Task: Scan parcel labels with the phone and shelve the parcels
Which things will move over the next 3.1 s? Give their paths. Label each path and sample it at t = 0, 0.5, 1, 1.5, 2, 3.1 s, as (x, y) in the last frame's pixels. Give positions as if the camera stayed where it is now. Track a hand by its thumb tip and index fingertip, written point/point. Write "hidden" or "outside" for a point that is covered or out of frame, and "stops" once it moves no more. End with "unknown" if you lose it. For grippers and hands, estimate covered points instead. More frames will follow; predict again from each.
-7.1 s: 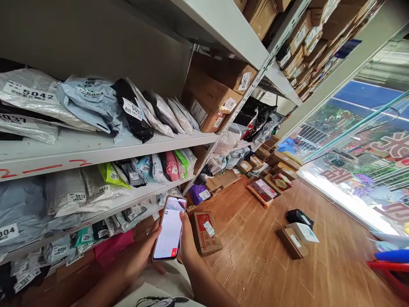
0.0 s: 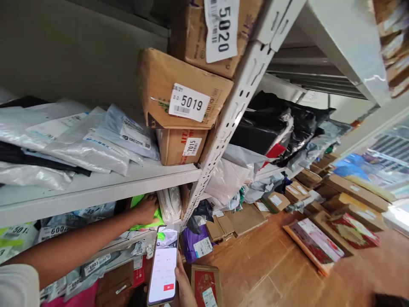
smartphone: (164, 265) (167, 239) (171, 239) (168, 236) (162, 228) (168, 239)
bright green mailer bag: (147, 214) (141, 212) (127, 210) (124, 208) (124, 204) (127, 209)
left hand: (158, 219)/(159, 206) (148, 222)/(148, 217) (159, 216)/(156, 208) (147, 218)/(147, 214) stops
right hand: (176, 265)/(169, 243) (179, 233)/(169, 225) (182, 231)/(169, 225) (178, 224)/(165, 225) (172, 216)/(159, 217) (173, 262)/(169, 224)

